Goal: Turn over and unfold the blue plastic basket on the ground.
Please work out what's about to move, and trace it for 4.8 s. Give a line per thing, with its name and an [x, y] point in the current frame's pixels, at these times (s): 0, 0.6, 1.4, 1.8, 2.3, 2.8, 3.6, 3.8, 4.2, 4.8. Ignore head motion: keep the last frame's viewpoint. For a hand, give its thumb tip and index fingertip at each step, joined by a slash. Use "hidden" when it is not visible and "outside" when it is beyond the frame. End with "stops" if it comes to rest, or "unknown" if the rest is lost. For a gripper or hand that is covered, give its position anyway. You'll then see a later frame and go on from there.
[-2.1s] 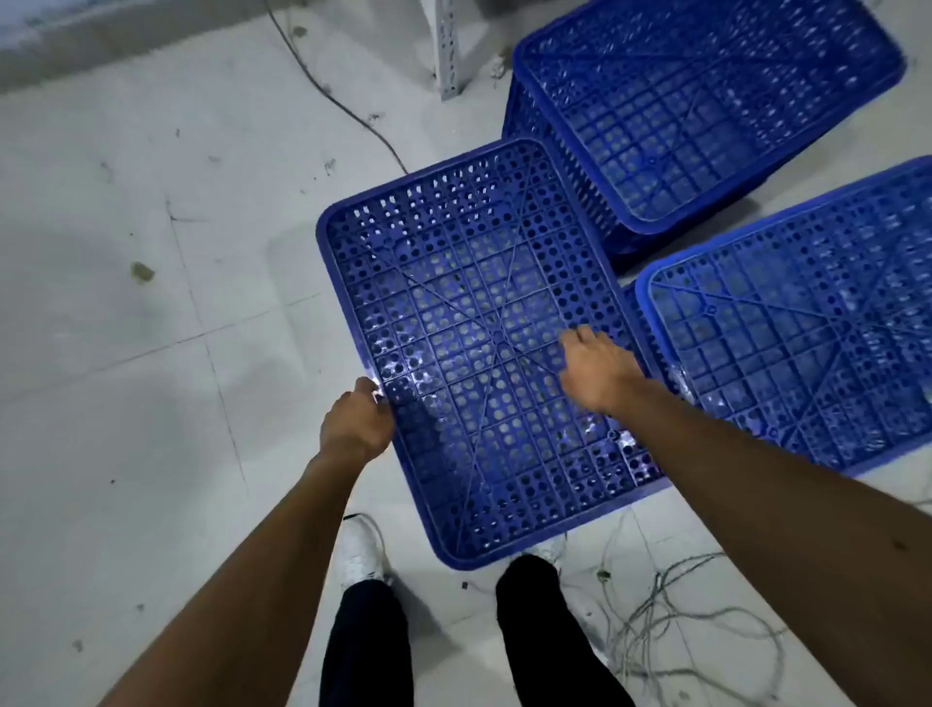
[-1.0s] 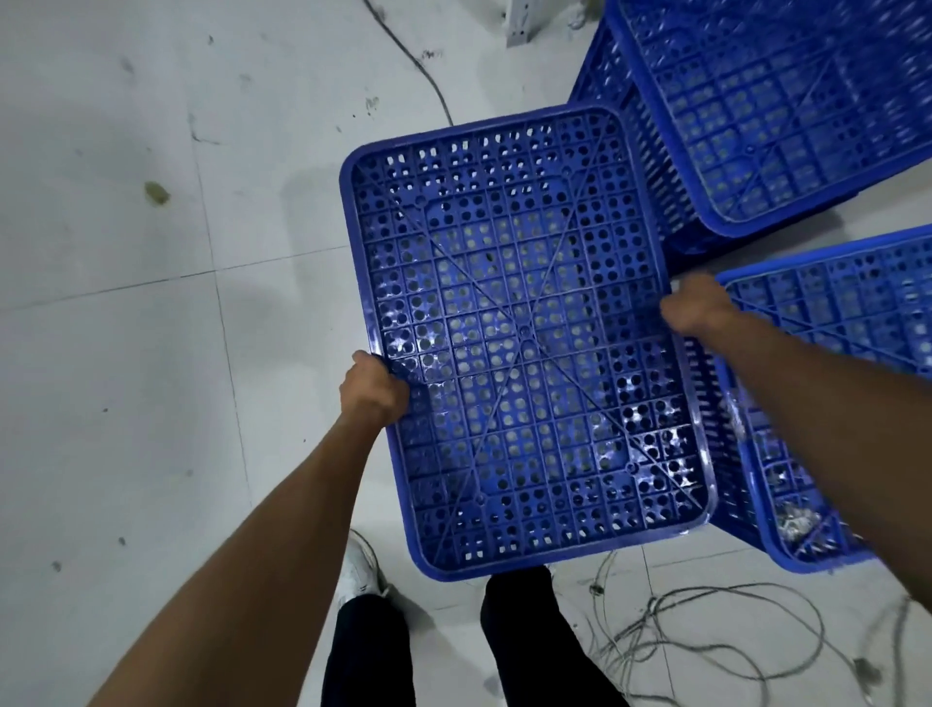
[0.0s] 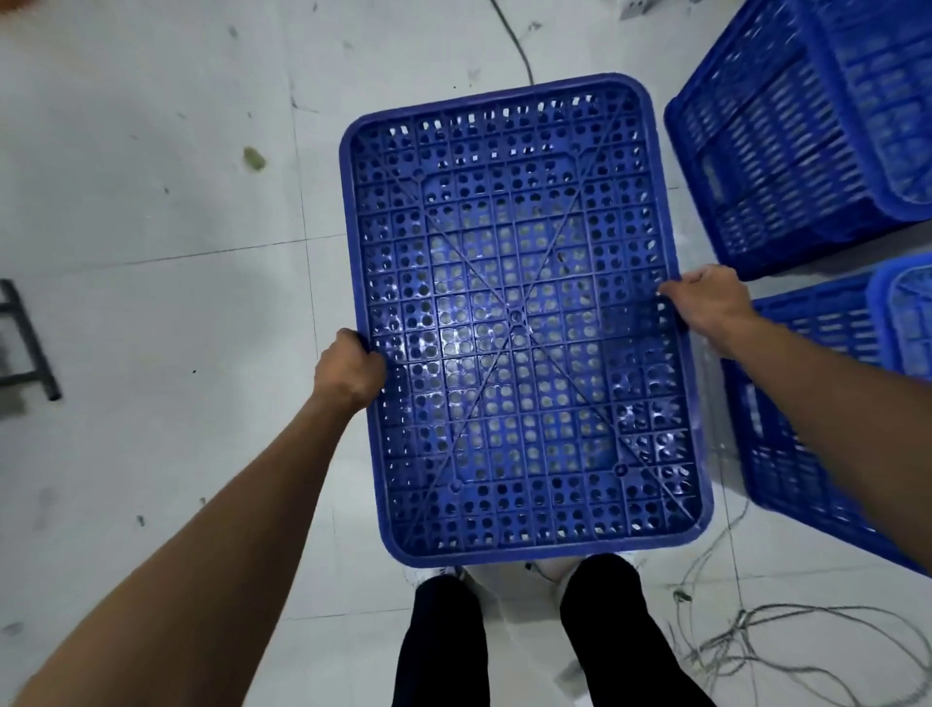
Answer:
dark blue plastic basket: [518, 321] [475, 323] [335, 347] [272, 360] [300, 339] [419, 313] [426, 292] [421, 309] [379, 345] [362, 355]
left hand: [372, 356]/[362, 348] [522, 319]/[511, 318] [240, 376]/[211, 385] [115, 400]/[100, 414] [192, 372]/[170, 394] [365, 382]/[312, 362] [442, 265]/[428, 309] [398, 321]/[363, 332] [272, 383]/[247, 391] [228, 417]/[220, 429]
right hand: [659, 281]/[682, 304] [605, 278]/[627, 295] [442, 361]/[449, 340] [394, 377]/[424, 395] [389, 332]/[435, 377] [519, 286]/[576, 355] [442, 324]/[491, 348] [400, 382]/[414, 370] [415, 372]/[446, 350] [502, 299]/[524, 272]

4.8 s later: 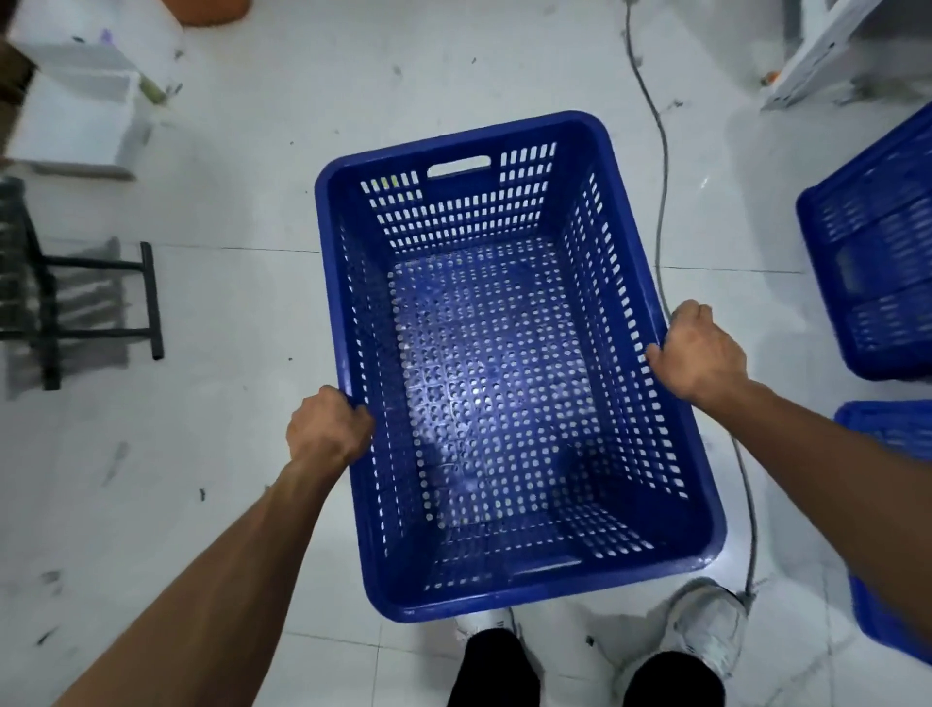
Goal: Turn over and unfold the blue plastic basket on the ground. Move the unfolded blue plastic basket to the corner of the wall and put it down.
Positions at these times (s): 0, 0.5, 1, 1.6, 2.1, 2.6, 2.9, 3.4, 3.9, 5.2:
dark blue plastic basket: [502, 372] [495, 364] [494, 363] outside hidden outside outside outside outside outside
left hand: [359, 406]/[346, 416] [349, 389]/[334, 387] [308, 371]/[299, 375] outside outside outside outside outside outside outside
right hand: [655, 344]/[682, 321] [637, 323]/[646, 310] [672, 291]/[690, 281] outside unknown

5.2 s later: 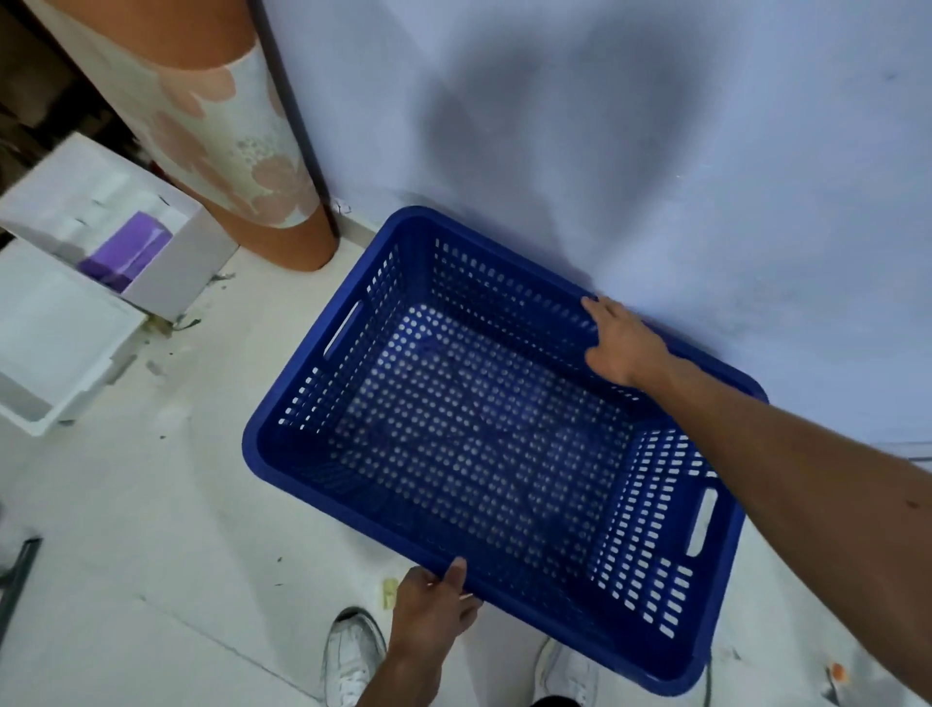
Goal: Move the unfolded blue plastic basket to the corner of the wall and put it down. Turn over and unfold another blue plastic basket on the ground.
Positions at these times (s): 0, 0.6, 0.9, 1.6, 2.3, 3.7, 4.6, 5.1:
dark blue plastic basket: [502, 445] [553, 435] [553, 435] [553, 435] [553, 435] hidden hidden hidden
left hand: [460, 558]/[457, 574] [455, 512]/[468, 557] [508, 499]/[526, 582] unknown
right hand: [592, 353]/[589, 296] [605, 464]/[602, 397] [760, 621]/[728, 499] unknown

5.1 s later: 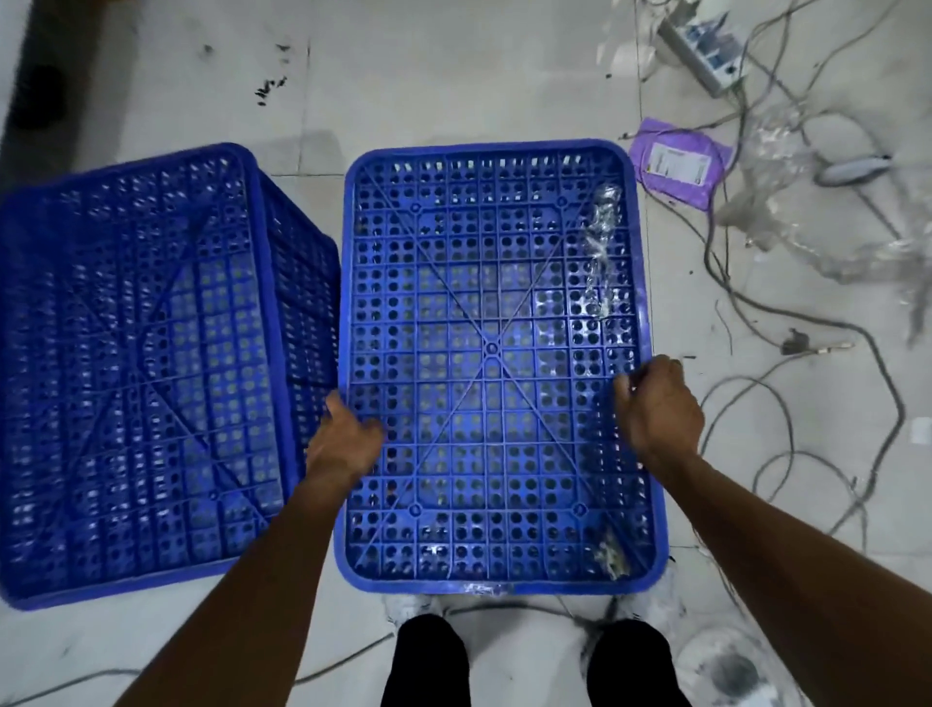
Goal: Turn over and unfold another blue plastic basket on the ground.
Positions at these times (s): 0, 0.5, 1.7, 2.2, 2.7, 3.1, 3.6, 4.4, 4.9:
bright blue plastic basket: [495, 361] [523, 356] [568, 352] [531, 352] [510, 351] [487, 357] [494, 358] [670, 365] [683, 349]
left hand: [370, 420]/[329, 384] [405, 400]/[368, 382] [660, 353]/[663, 352] [621, 421]/[573, 382] [524, 391]/[475, 382] [406, 400]/[371, 405] [395, 399]/[367, 407] [574, 402]/[548, 412] [581, 392]/[566, 393]
right hand: [626, 373]/[642, 384] [680, 362]/[682, 378] [752, 344]/[758, 361] [591, 344]/[622, 365] [605, 364]/[611, 359] [600, 368]/[631, 325] [630, 380]/[645, 403] [855, 376]/[855, 414] [857, 396]/[862, 432]

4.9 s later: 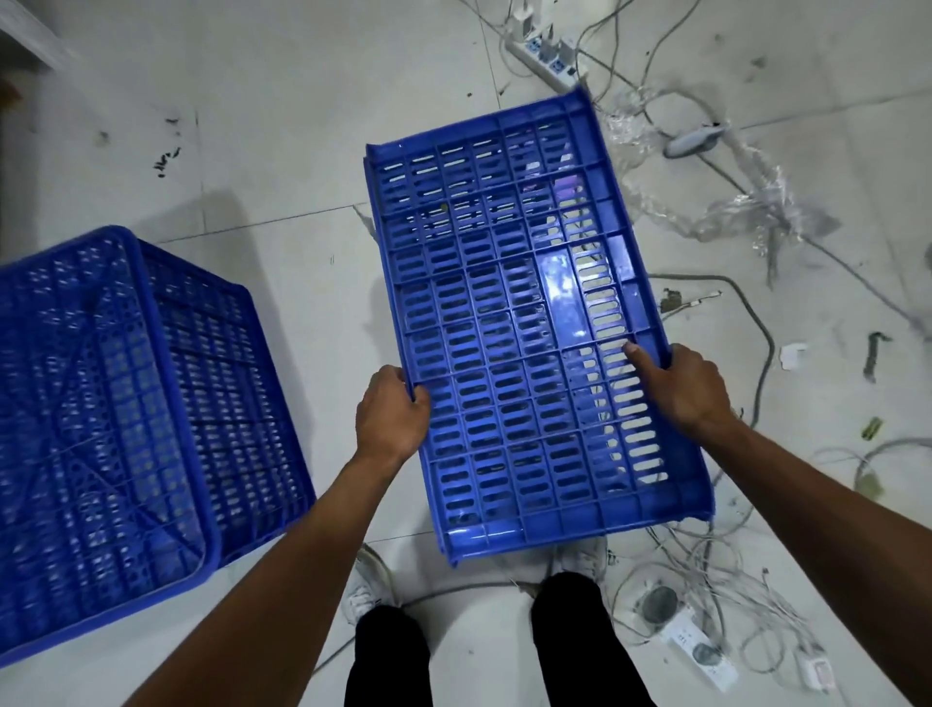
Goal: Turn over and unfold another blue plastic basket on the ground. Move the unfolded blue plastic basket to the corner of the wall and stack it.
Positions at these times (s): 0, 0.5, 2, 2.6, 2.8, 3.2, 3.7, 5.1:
bright blue plastic basket: [527, 328] [438, 332] [395, 374] [395, 376] [396, 372] [400, 372] [402, 391] hidden
left hand: [419, 382]/[411, 386] [449, 403]/[440, 385] [317, 464]/[295, 457] [291, 436]/[257, 428] [288, 442]/[247, 415] [286, 431]/[248, 418] [265, 433]/[228, 418] unknown
right hand: [630, 342]/[653, 370] [538, 359]/[585, 390] [484, 368]/[502, 353] [492, 319]/[516, 319] [498, 305]/[519, 290] [505, 303]/[515, 294] [516, 305]/[532, 306] unknown

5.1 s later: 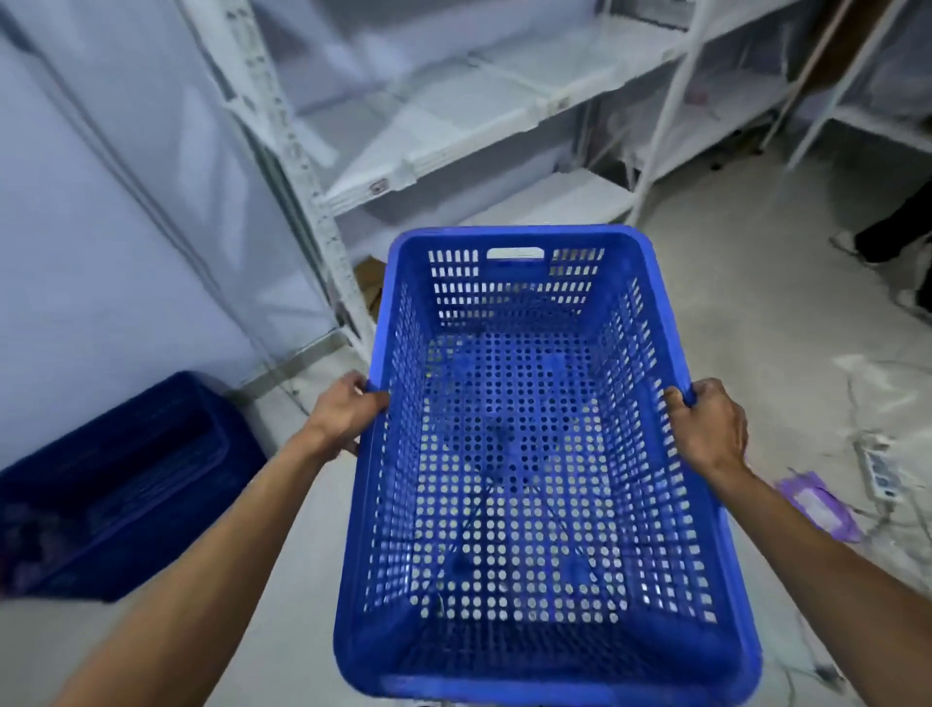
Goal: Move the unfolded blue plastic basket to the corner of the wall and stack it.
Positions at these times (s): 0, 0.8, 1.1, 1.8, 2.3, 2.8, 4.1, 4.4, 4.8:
bright blue plastic basket: [532, 459] [146, 486] [95, 450] outside outside outside outside outside [8, 430]
left hand: [383, 399]/[375, 399] outside outside outside outside outside outside outside outside
right hand: [674, 390]/[688, 402] [245, 337]/[265, 342] [159, 308]/[178, 316] outside outside outside [41, 454]/[71, 442] [64, 464]/[82, 454] [104, 459]/[105, 453]

